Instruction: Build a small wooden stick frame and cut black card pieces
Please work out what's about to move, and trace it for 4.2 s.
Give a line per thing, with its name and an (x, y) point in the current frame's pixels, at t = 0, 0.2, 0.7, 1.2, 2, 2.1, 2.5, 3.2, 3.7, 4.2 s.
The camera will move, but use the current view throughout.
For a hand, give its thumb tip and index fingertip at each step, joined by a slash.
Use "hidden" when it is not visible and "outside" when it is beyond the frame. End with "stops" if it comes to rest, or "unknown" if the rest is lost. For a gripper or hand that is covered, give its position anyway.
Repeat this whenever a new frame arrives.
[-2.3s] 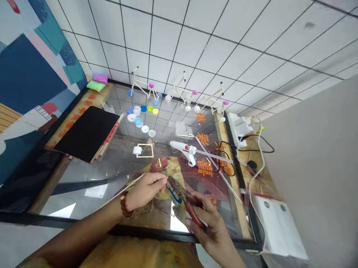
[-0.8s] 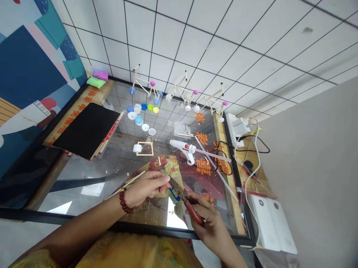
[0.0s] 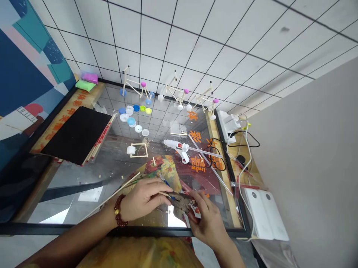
red-handled pliers: (186, 205) (186, 201) (182, 189) (184, 190) (183, 191) (182, 191) (182, 191) (185, 188) (198, 192) (202, 186)
short wooden stick: (166, 194) (166, 188) (161, 177) (160, 177) (161, 177) (160, 177) (160, 177) (158, 175) (156, 173) (153, 161)
left hand: (170, 198)/(173, 197) (166, 189)/(164, 198) (162, 176)/(161, 188) (163, 175)/(164, 185) (164, 175)/(165, 182) (164, 176)/(164, 183) (163, 178)/(159, 192) (162, 176)/(160, 182) (159, 174)/(164, 178) (156, 165)/(159, 163)
right hand: (192, 210)/(187, 193) (192, 210)/(186, 194) (188, 198)/(179, 182) (193, 205)/(183, 180) (189, 206)/(182, 181) (189, 206)/(182, 182) (188, 204)/(180, 185) (192, 192)/(188, 177) (207, 210)/(198, 186) (201, 197)/(204, 179)

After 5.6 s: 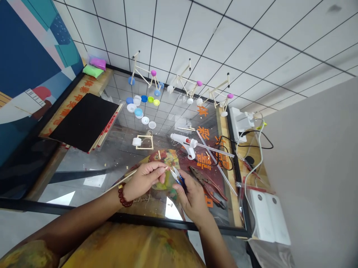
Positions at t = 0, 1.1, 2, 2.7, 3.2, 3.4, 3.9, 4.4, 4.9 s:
blue utility knife: (179, 178) (175, 178) (176, 181) (174, 184) (177, 182) stops
short wooden stick: (166, 167) (167, 172) (167, 175) (169, 178) (167, 173) stops
left hand: (166, 168)/(171, 171) (166, 172)/(168, 180) (168, 174)/(169, 181) (170, 178)/(167, 190) (169, 172)/(168, 178) (169, 172)/(168, 177) (169, 171)/(168, 177) (169, 173)/(169, 178) (170, 174)/(170, 178)
right hand: (175, 183)/(174, 171) (171, 182)/(170, 180) (171, 184)/(170, 184) (176, 183)/(172, 194) (173, 183)/(172, 182) (171, 183)/(171, 180) (174, 185)/(173, 182) (171, 185)/(172, 187) (173, 185)/(173, 183)

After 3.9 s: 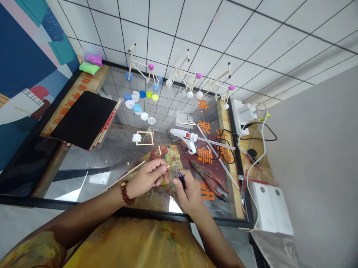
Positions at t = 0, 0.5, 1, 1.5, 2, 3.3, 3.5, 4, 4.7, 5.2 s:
blue utility knife: (181, 177) (177, 177) (178, 177) (178, 174) (178, 174) (175, 173) (176, 170) stops
left hand: (169, 165)/(169, 172) (169, 167)/(170, 172) (170, 168)/(171, 172) (170, 169)/(170, 174) (170, 168)/(170, 171) (170, 167)/(167, 176) (169, 166)/(170, 171) (168, 166)/(170, 166) stops

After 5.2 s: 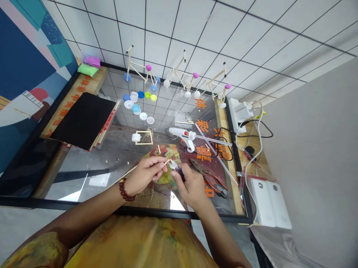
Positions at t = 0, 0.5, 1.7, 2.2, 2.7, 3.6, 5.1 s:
short wooden stick: (166, 162) (166, 163) (165, 165) (165, 167) (167, 170) (166, 163) (165, 161)
left hand: (168, 164)/(171, 161) (168, 163)/(171, 161) (167, 164)/(170, 164) (166, 166)/(167, 175) (170, 170)/(171, 177) (168, 164)/(170, 165) (166, 162)/(170, 158)
right hand: (174, 171)/(175, 171) (173, 171)/(173, 171) (171, 172)/(170, 170) (171, 172)/(171, 176) (172, 176)/(173, 179) (172, 172)/(172, 170) (171, 169)/(173, 168)

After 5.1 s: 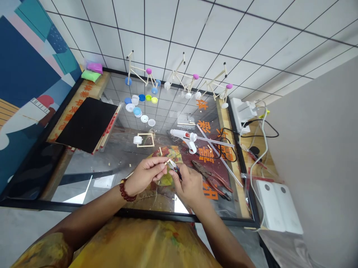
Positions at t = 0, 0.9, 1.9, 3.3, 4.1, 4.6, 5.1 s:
blue utility knife: (176, 168) (178, 170) (181, 163) (175, 170) (181, 164) (181, 166) (175, 166)
short wooden stick: (166, 163) (162, 169) (159, 167) (166, 171) (166, 169) (163, 166) (166, 168)
left hand: (167, 164)/(172, 160) (166, 164)/(167, 169) (166, 161)/(169, 160) (171, 175)/(170, 172) (170, 172)/(171, 168) (168, 170)/(169, 164) (169, 173)/(172, 167)
right hand: (172, 171)/(174, 170) (173, 172)/(175, 172) (177, 165)/(178, 163) (172, 173)/(171, 175) (178, 167)/(177, 167) (176, 169)/(176, 165) (172, 170)/(173, 167)

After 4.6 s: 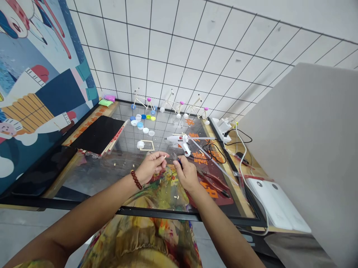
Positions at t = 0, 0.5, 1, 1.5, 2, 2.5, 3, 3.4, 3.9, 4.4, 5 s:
blue utility knife: (179, 161) (174, 162) (173, 163) (172, 164) (172, 164) (174, 162) (175, 161) (174, 163) (174, 164) (174, 164) (176, 161)
left hand: (169, 157)/(169, 157) (169, 158)/(171, 159) (173, 163)/(171, 167) (173, 163)/(171, 164) (171, 163)/(168, 167) (170, 159)/(171, 161) (171, 160)/(171, 161) (171, 160)/(171, 161) (171, 162)/(172, 163) (171, 163)/(173, 164) (170, 160)/(172, 161)
right hand: (175, 161)/(174, 162) (172, 164)/(172, 164) (171, 165)/(172, 166) (170, 166)/(171, 169) (172, 167)/(172, 169) (171, 164)/(173, 164) (175, 163)/(173, 166) (172, 165)/(172, 165) (172, 168)/(171, 168) (173, 167)/(173, 173) (173, 164)/(173, 165)

